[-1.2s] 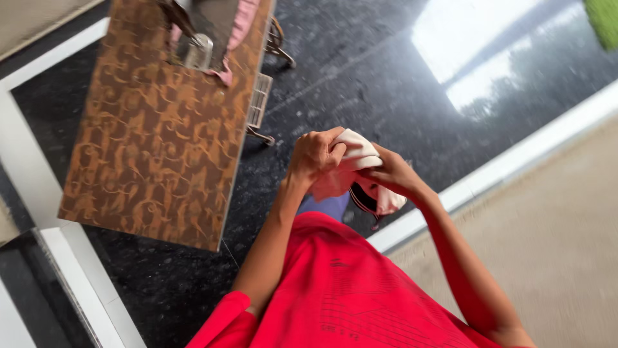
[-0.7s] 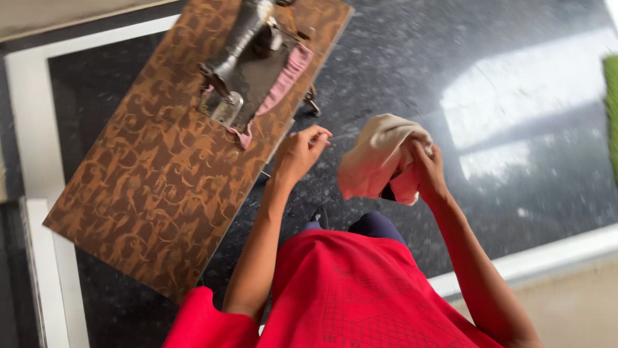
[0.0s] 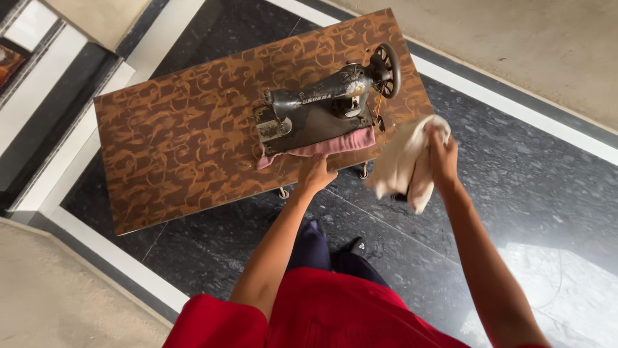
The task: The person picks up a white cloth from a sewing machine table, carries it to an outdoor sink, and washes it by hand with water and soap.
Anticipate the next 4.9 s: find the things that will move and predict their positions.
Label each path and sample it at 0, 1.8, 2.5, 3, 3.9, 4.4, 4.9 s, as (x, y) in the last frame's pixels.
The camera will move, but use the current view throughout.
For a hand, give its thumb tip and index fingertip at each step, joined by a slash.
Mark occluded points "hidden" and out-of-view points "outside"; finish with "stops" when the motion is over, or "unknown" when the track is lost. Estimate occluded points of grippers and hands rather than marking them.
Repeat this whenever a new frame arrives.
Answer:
white cloth with navy striped trim: (409, 164) (420, 66) (418, 156) (350, 176) (304, 207) (338, 138) (259, 172)
left hand: (336, 173)/(325, 151) (330, 179)/(318, 136) (331, 179)/(319, 136) (323, 162)/(323, 135) (282, 239)/(282, 240) (221, 209)/(195, 190) (210, 211)/(200, 207)
right hand: (431, 133)/(426, 132) (399, 91)/(389, 64) (424, 158)/(426, 152) (352, 193)/(352, 183) (318, 192)/(325, 183) (319, 139)/(330, 123) (264, 177)/(274, 167)

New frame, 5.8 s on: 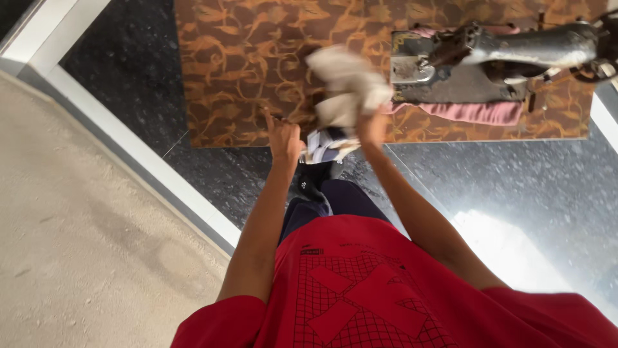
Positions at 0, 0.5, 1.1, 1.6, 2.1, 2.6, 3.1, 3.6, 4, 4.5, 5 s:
white cloth with navy striped trim: (346, 99) (337, 87) (376, 87) (362, 4) (235, 15) (286, 53) (368, 98) (297, 92) (225, 143) (381, 211) (297, 119)
left hand: (296, 141)/(291, 133) (293, 137)/(292, 130) (237, 169)/(240, 172) (185, 76)/(190, 81) (162, 64)/(166, 63) (179, 89)/(174, 83) (204, 132)/(203, 127) (182, 171)/(182, 167) (158, 131)/(159, 123) (206, 98)/(195, 71) (263, 108)/(253, 67)
right hand: (359, 105)/(373, 104) (321, 90)/(336, 66) (374, 83)/(407, 75) outside (207, 33)/(190, 5) (276, 88)/(258, 79) (347, 114)/(343, 91) (279, 105)/(292, 81) (213, 153)/(200, 144) (367, 189)/(384, 175) (286, 134)/(282, 109)

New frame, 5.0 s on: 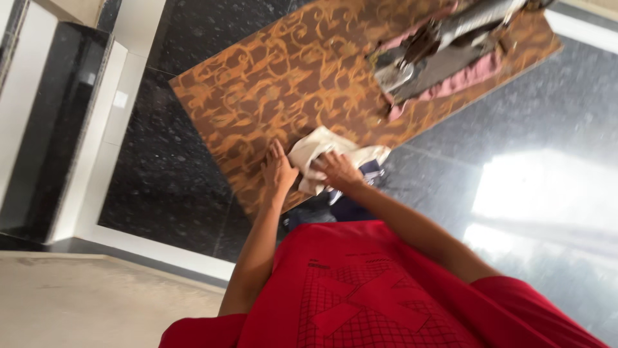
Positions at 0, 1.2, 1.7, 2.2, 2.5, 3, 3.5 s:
white cloth with navy striped trim: (330, 162) (451, 56) (439, 65) (437, 21) (420, 36) (323, 65) (354, 33)
left hand: (298, 169)/(276, 142) (311, 158)/(297, 142) (315, 143)/(294, 147) (331, 119)/(290, 110) (336, 114)/(291, 106) stops
right hand: (328, 178)/(315, 161) (427, 83)/(421, 56) (412, 75)/(411, 60) (470, 29)/(459, 37) (433, 27)/(428, 6) (338, 59)/(315, 56) outside

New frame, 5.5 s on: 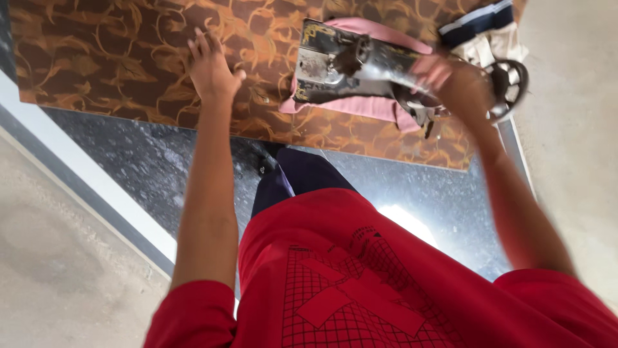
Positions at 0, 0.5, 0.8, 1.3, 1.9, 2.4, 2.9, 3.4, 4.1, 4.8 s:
white cloth with navy striped trim: (483, 39) (483, 39) (483, 39) (478, 35) (466, 96) (339, 157) (410, 96) (309, 83) outside (157, 121)
left hand: (243, 73)/(210, 30) (288, 135)/(273, 98) (310, 150)/(292, 118) (336, 167)/(316, 134) (340, 166)/(317, 138) (371, 222)/(361, 220) (274, 203)/(279, 199) (158, 157)/(157, 147) (68, 107)/(49, 101) (12, 31)/outside
right hand: (427, 82)/(437, 80) (399, 203)/(399, 202) (427, 176)/(431, 170) (471, 112)/(493, 78) (452, 138)/(462, 124) (378, 184)/(376, 168) (396, 138)/(412, 129) (252, 113)/(273, 99) outside (91, 119)/(58, 112)

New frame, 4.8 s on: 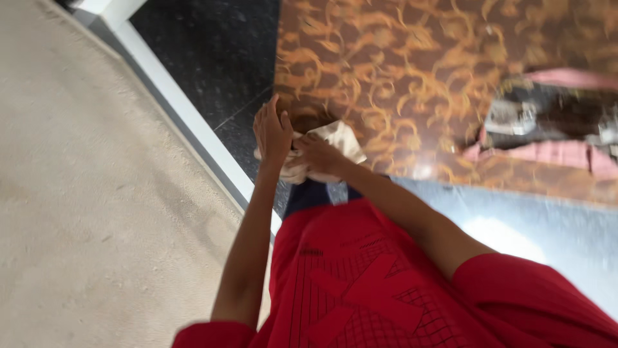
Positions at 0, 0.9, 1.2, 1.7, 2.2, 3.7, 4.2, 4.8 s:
white cloth with navy striped trim: (319, 152) (466, 203) (377, 147) (492, 159) (575, 214) outside outside outside
left hand: (283, 111)/(274, 94) (359, 121)/(366, 99) (404, 148)/(416, 126) (445, 199)/(461, 182) (480, 223)/(498, 209) outside outside outside
right hand: (306, 164)/(288, 160) (410, 175)/(419, 158) (356, 167)/(354, 154) (463, 177)/(457, 159) (527, 208)/(539, 193) outside outside outside

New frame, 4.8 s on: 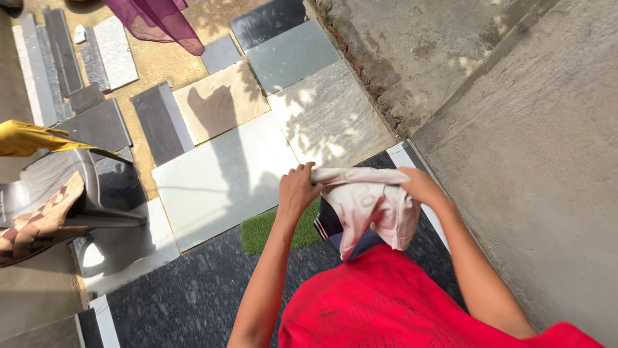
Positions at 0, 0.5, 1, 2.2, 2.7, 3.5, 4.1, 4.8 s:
white cloth with navy striped trim: (367, 205) (390, 39) outside outside outside outside outside outside
left hand: (322, 187)/(320, 170) (299, 99)/(298, 97) outside outside outside outside outside outside
right hand: (398, 179)/(395, 177) (405, 17)/(402, 37) outside outside outside outside outside outside

